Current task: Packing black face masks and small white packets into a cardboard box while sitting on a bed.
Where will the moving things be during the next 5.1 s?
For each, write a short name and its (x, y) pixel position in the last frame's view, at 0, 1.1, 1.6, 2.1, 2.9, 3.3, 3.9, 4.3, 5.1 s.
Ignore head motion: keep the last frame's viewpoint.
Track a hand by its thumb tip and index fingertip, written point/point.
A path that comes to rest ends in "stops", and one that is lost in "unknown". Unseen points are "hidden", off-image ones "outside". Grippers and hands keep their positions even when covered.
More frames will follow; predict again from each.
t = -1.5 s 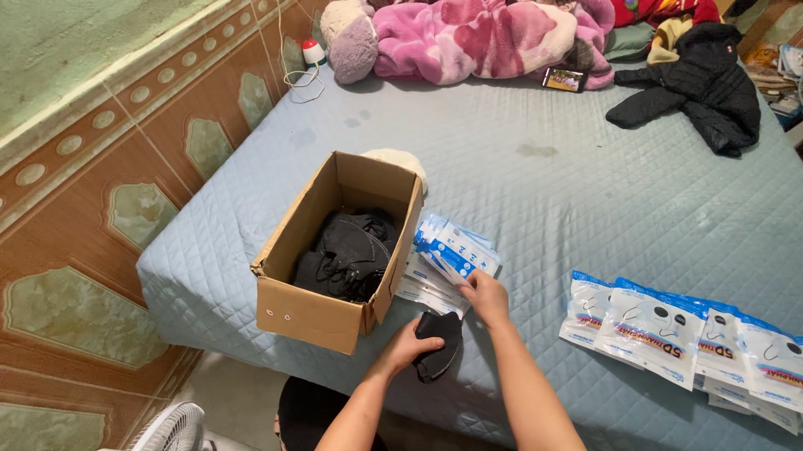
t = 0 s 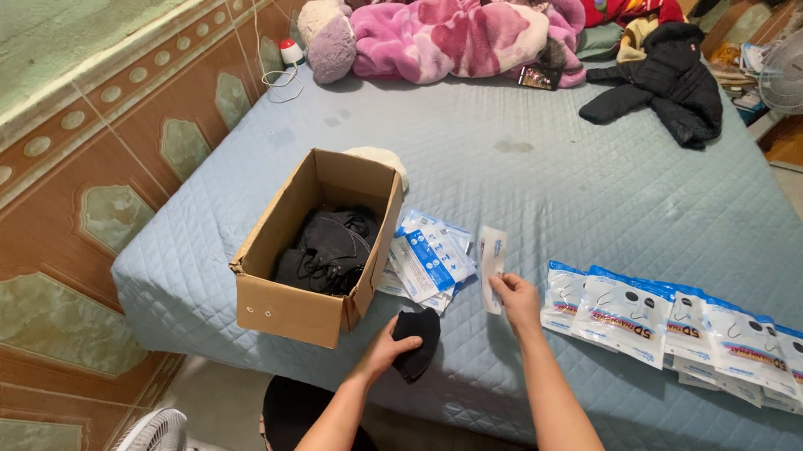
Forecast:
folded stack of black masks: (417, 343) (454, 382) (449, 380) (447, 384) (449, 379) hidden hidden hidden hidden
white and blue mask packet: (492, 267) (504, 348) (506, 352) (499, 355) (480, 348) (479, 354) (478, 346) (474, 344) (481, 358)
left hand: (420, 338)/(416, 316) (462, 375)/(459, 355) (455, 374)/(459, 339) (450, 357)/(457, 354) (457, 369)/(451, 355) (453, 370)/(454, 346) (443, 347)/(447, 347) (454, 358)/(460, 350) (439, 344)/(437, 345)
right hand: (492, 277)/(492, 285) (478, 351)/(484, 367) (470, 358)/(477, 370) (464, 362)/(463, 366) (461, 368)/(461, 370) (454, 373)/(456, 378) (462, 374)/(461, 351) (460, 369)/(455, 344) (477, 372)/(469, 358)

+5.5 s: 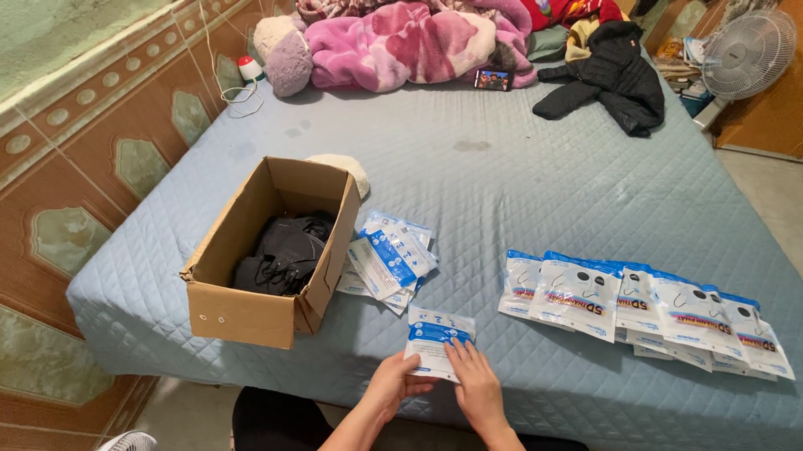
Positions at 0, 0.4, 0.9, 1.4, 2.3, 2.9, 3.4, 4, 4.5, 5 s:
white and blue mask packet: (438, 345) (442, 345) (443, 362) (531, 333) (644, 301) (652, 293) stops
left hand: (419, 355)/(429, 350) (413, 342)/(397, 330) (410, 349)/(417, 352) (401, 351)/(409, 350) (403, 347)/(412, 346) (399, 346)/(407, 346) (294, 258)/(304, 251) (274, 240)/(293, 226) (321, 260)/(333, 248) (312, 261)/(326, 246)
right hand: (462, 380)/(446, 344) (474, 353)/(467, 345) (470, 371)/(464, 373) (552, 358)/(553, 349) (639, 320)/(640, 322) (525, 321)/(525, 326) (438, 317)/(439, 317) (439, 322)/(441, 321) stops

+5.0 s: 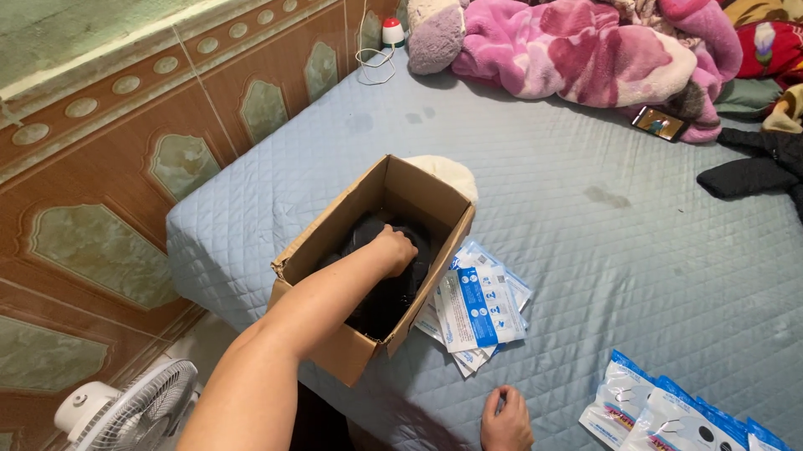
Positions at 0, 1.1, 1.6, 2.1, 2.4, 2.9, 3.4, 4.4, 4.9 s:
bunch of black masks with ear loops: (383, 238) (396, 245) (445, 392) outside (520, 444) (523, 431) outside (547, 435) (550, 436)
left hand: (393, 270)/(411, 257) (377, 244)/(374, 224) (433, 362)/(431, 334) outside/(477, 432) (497, 448)/(508, 383) (496, 433)/(496, 413) outside/(517, 429) (508, 429)/(509, 393) (505, 422)/(518, 398)
right hand: (499, 391)/(500, 390) (496, 387)/(500, 386) (474, 418)/(456, 398) outside/(502, 433) (518, 446)/(524, 432) (518, 424)/(536, 413) (562, 450)/(525, 428) (565, 436)/(546, 412) (562, 441)/(547, 412)

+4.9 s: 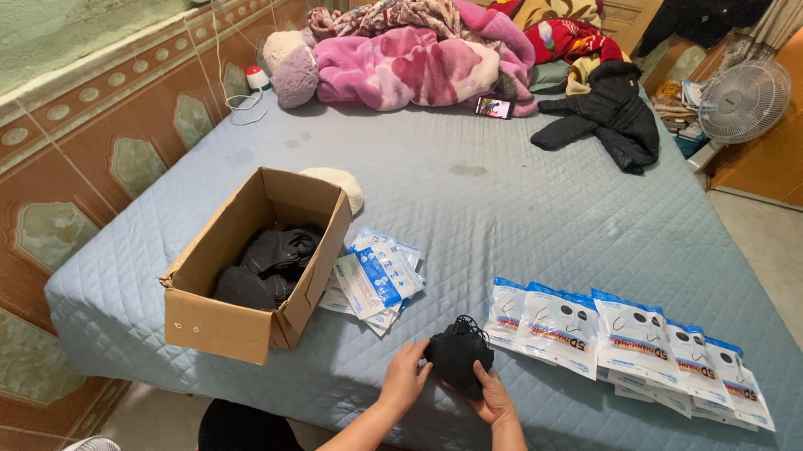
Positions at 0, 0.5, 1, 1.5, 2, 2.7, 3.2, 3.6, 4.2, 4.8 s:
bunch of black masks with ear loops: (459, 357) (459, 358) (474, 359) (480, 356) (479, 356) (473, 357) (469, 360) (464, 361) stops
single black face mask: hidden hidden (427, 333) (419, 347) (419, 347) (419, 349) (413, 347) (404, 338) stops
left hand: (428, 365)/(431, 341) (423, 356)/(428, 353) (403, 335)/(403, 331) (396, 346)/(398, 338) (397, 347)/(400, 339) (396, 348)/(401, 337) (391, 347)/(393, 337) (433, 350)/(435, 332) (440, 364)/(436, 342) (430, 364)/(430, 354)
right hand: (475, 361)/(463, 347) (477, 359)/(462, 350) (480, 364)/(469, 351) (489, 363)/(480, 349) (488, 363)/(478, 351) (486, 362)/(472, 352) (479, 363)/(467, 356) stops

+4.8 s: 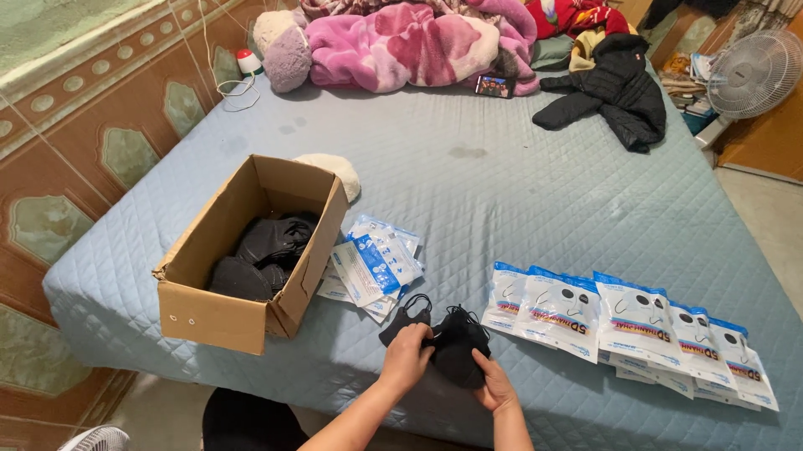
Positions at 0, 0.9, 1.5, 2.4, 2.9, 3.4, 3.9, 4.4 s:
bunch of black masks with ear loops: (460, 347) (468, 345) (476, 339) (461, 345) (453, 347) (458, 345) (457, 343) (480, 341)
single black face mask: hidden (431, 327) (407, 331) (416, 339) stops
left hand: (429, 350)/(428, 341) (404, 324)/(407, 325) (381, 327)/(390, 322) (401, 346)/(397, 332) (414, 369)/(410, 334) (419, 346)/(418, 327) (437, 350)/(429, 326) (399, 310)/(398, 302)
right hand: (471, 349)/(461, 341) (475, 354)/(471, 340) (488, 352)/(485, 342) (474, 356)/(465, 348) (468, 357)/(460, 348) (470, 357)/(465, 344) (466, 357)/(464, 339) (489, 350)/(485, 344)

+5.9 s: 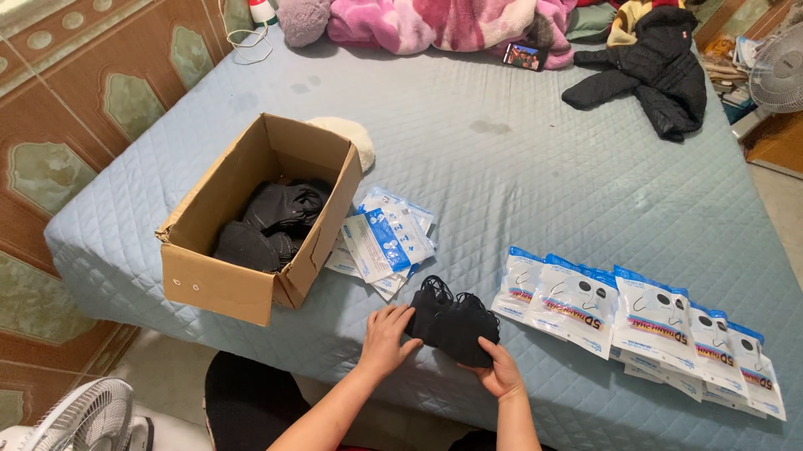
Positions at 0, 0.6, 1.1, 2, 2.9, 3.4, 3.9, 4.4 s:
left hand: (420, 341)/(413, 309) (420, 337)/(414, 306) (420, 338)/(415, 310) (420, 339)/(416, 311) (421, 338)/(415, 311) (418, 338)/(415, 311) (438, 330)/(434, 310) (430, 333)/(428, 334)

